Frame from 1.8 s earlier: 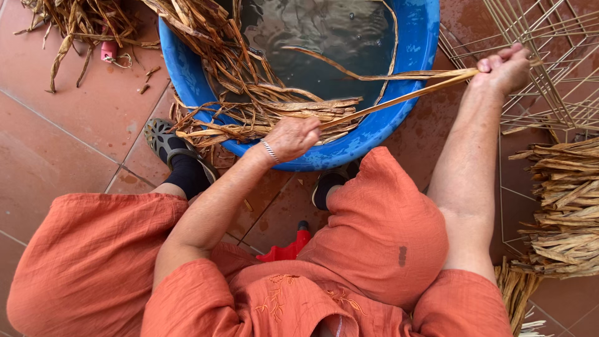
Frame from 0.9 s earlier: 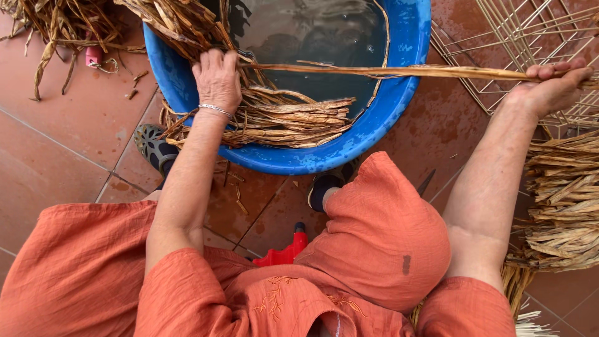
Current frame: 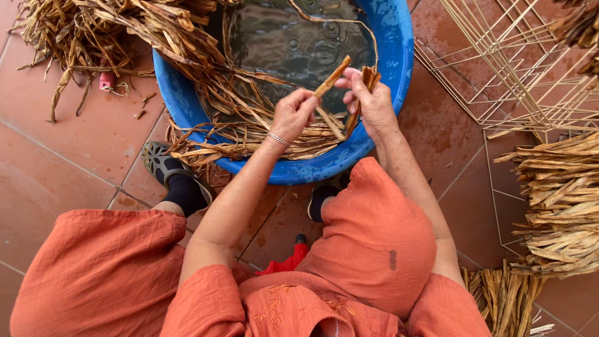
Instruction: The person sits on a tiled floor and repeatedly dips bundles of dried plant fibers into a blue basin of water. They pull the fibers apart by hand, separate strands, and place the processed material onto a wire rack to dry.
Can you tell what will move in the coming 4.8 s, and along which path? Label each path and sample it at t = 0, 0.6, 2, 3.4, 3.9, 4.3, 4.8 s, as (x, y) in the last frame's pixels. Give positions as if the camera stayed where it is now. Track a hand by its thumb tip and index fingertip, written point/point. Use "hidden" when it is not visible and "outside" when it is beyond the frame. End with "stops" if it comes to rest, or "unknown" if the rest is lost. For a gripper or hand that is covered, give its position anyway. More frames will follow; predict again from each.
bunch of long tan plant fiber strands: (359, 101) (371, 84) (428, 81) (373, 94) (379, 93) (370, 82) (379, 95)
left hand: (316, 98)/(319, 101) (355, 95)/(353, 101) (297, 143)/(293, 145) (338, 75)/(336, 74) (333, 70)/(333, 66) (358, 98)/(356, 94) (348, 125)/(347, 129)
right hand: (357, 76)/(347, 74) (361, 73)/(352, 80) (509, 55)/(500, 50) (374, 57)/(369, 61) (372, 65)/(367, 62) (350, 82)/(344, 81) (428, 46)/(415, 52)

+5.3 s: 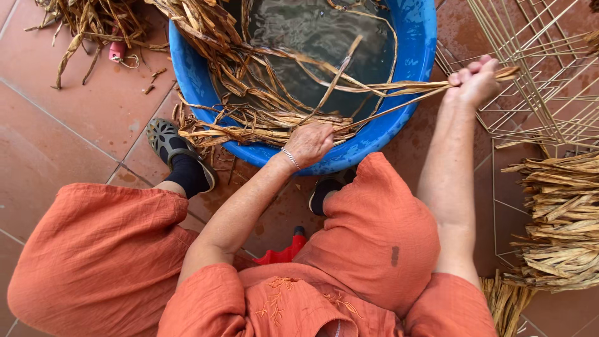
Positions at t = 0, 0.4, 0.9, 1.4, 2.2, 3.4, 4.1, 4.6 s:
bunch of long tan plant fiber strands: (412, 88) (436, 79) (418, 85) (414, 93) (369, 77) (378, 87) (439, 72) (400, 85)
left hand: (331, 137)/(328, 136) (295, 131)/(292, 130) (335, 103)/(337, 90) (283, 89)/(286, 72) (324, 91)/(329, 90) (355, 106)/(355, 107) (312, 106)/(314, 105) (290, 87)/(286, 82)
right hand: (500, 48)/(484, 49) (558, 51)/(538, 50) (523, 63)/(508, 55) (494, 56)/(491, 65) (369, 38)/(362, 35) (438, 25)/(426, 32) (566, 26)/(558, 35) (476, 36)/(462, 37)

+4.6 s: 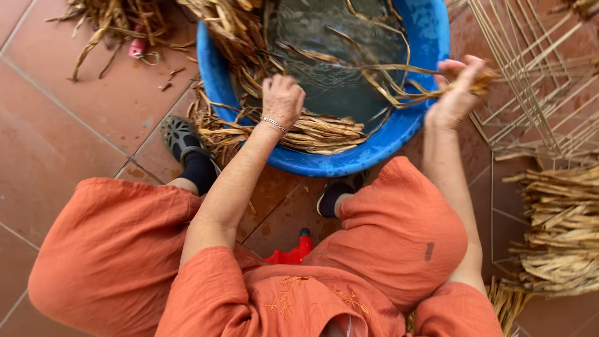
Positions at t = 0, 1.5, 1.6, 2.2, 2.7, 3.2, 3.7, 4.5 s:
bunch of long tan plant fiber strands: (412, 95) (388, 89) (389, 91) (402, 101) (426, 98) (437, 97) (417, 102) (388, 91)
left hand: (305, 92)/(302, 87) (379, 87)/(377, 88) (379, 91)/(375, 101) (386, 112)/(384, 116) (357, 132)/(354, 132) (323, 132)/(318, 133) (280, 104)/(289, 91) (363, 110)/(371, 97)
right hand: (485, 54)/(471, 54) (386, 82)/(380, 78) (389, 83)/(380, 79) (440, 69)/(426, 76) (497, 70)/(488, 73) (522, 84)/(510, 85) (490, 87)/(470, 90) (379, 78)/(374, 83)

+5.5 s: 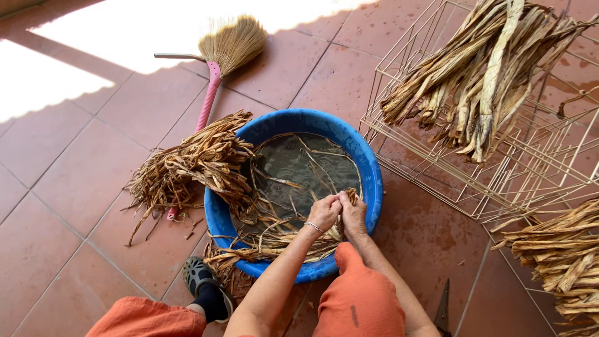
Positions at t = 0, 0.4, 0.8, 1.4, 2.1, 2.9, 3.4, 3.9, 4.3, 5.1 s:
bunch of long tan plant fiber strands: (348, 198) (373, 201) (359, 198) (328, 192) (354, 198) (384, 203) (377, 198) (359, 201) (358, 199) (351, 210)
left hand: (340, 198)/(341, 197) (338, 219)/(336, 221) (326, 205)/(330, 199) (315, 192)/(309, 187) (338, 208)/(341, 209) (309, 225)/(307, 227) (328, 230)/(324, 229) (323, 206)/(324, 202) (315, 219)/(317, 213) (311, 222)/(306, 220)
right hand: (343, 189)/(338, 192) (423, 172)/(413, 175) (351, 186)/(360, 172) (316, 190)/(315, 194) (357, 179)/(355, 185) (418, 170)/(413, 175) (402, 170)/(395, 168) (360, 181)/(357, 185) (370, 172)/(369, 171) (343, 194)/(342, 194)

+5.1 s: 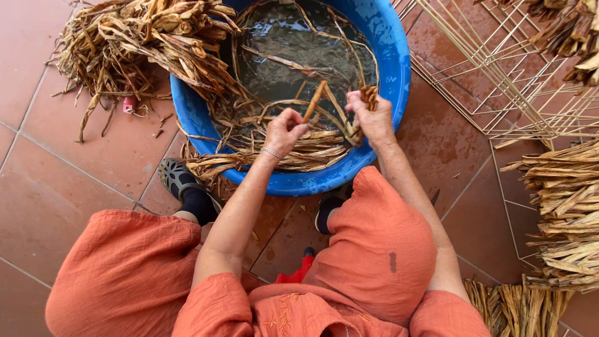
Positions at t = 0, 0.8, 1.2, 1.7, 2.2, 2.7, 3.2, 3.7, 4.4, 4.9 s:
bunch of long tan plant fiber strands: (358, 117) (362, 108) (385, 106) (404, 92) (393, 99) (352, 107) (365, 101) (377, 109) (394, 104) (403, 99)
left hand: (307, 126)/(301, 123) (346, 115)/(349, 115) (323, 145)/(322, 147) (272, 146)/(273, 141) (306, 123)/(309, 121) (335, 107)/(330, 104) (354, 107)/(355, 110) (344, 131)/(344, 134) (303, 153)/(301, 156) (268, 140)/(269, 147)
right hand: (352, 96)/(349, 96) (371, 82)/(365, 85) (445, 68)/(431, 74) (510, 60)/(495, 63) (451, 71)/(446, 64) (346, 95)/(339, 91) (369, 82)/(362, 87) (415, 65)/(403, 69) (459, 62)/(448, 65) (490, 68)/(478, 68)

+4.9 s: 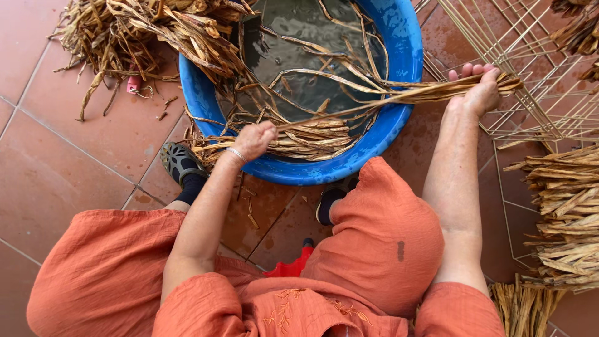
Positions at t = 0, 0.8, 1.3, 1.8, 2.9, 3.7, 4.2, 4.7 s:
bunch of long tan plant fiber strands: (412, 94) (383, 96) (358, 104) (365, 101) (410, 91) (364, 105) (365, 100) (382, 105)
left hand: (273, 129)/(274, 136) (320, 133)/(322, 129) (331, 102)/(334, 101) (358, 105)/(355, 108) (261, 111)/(264, 105) (323, 103)/(322, 105) (352, 98)/(354, 100) (331, 121)/(332, 124)
right hand: (500, 68)/(488, 67) (418, 66)/(405, 69) (358, 87)/(356, 82) (370, 82)/(365, 88) (512, 61)/(496, 64) (363, 86)/(366, 87) (359, 88)/(357, 90) (423, 62)/(421, 66)

